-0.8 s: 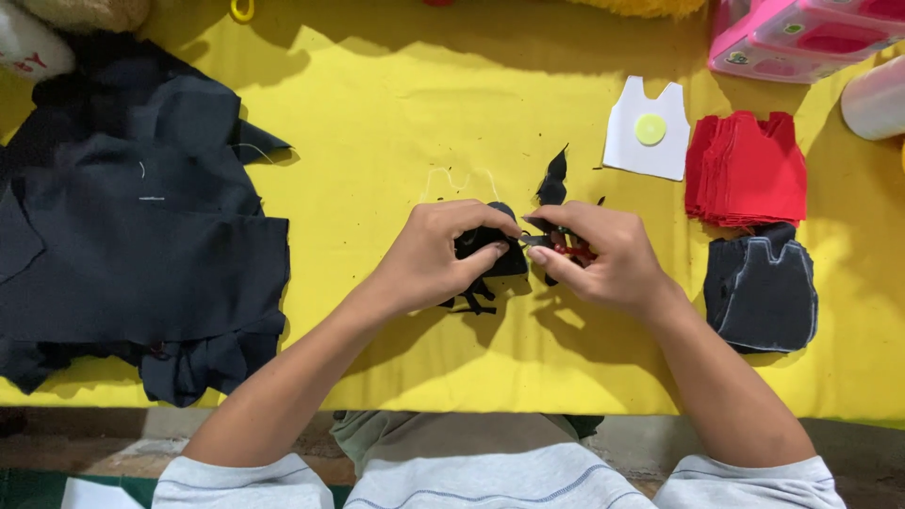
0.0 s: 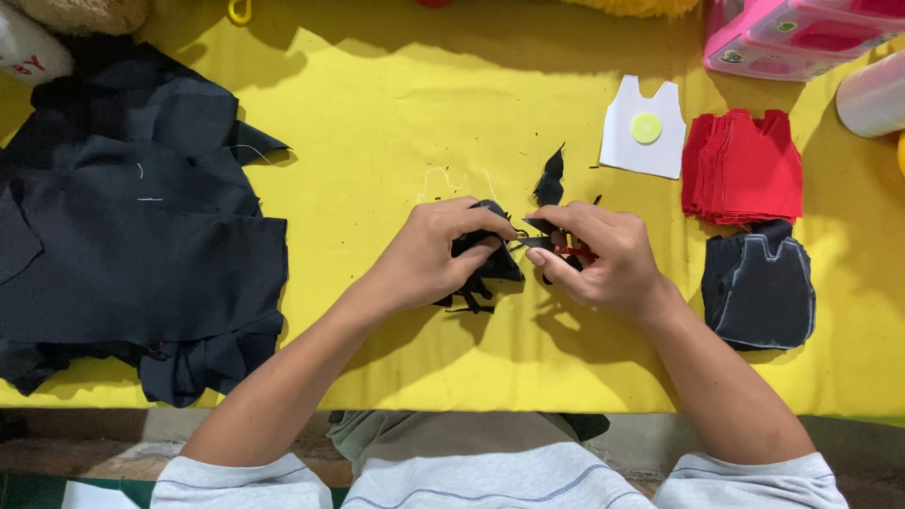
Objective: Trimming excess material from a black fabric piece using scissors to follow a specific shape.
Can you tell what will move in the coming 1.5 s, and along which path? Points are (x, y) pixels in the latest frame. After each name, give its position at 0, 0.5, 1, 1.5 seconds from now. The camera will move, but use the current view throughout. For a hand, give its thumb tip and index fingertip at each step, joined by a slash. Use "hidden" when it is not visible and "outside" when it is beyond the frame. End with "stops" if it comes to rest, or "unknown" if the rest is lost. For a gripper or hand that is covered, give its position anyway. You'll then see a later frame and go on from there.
small black fabric piece: (492, 243) (492, 238) (484, 222) (482, 221)
left hand: (491, 242)/(514, 233) (494, 237)/(514, 222) (506, 230)/(522, 206) (509, 234)/(520, 206)

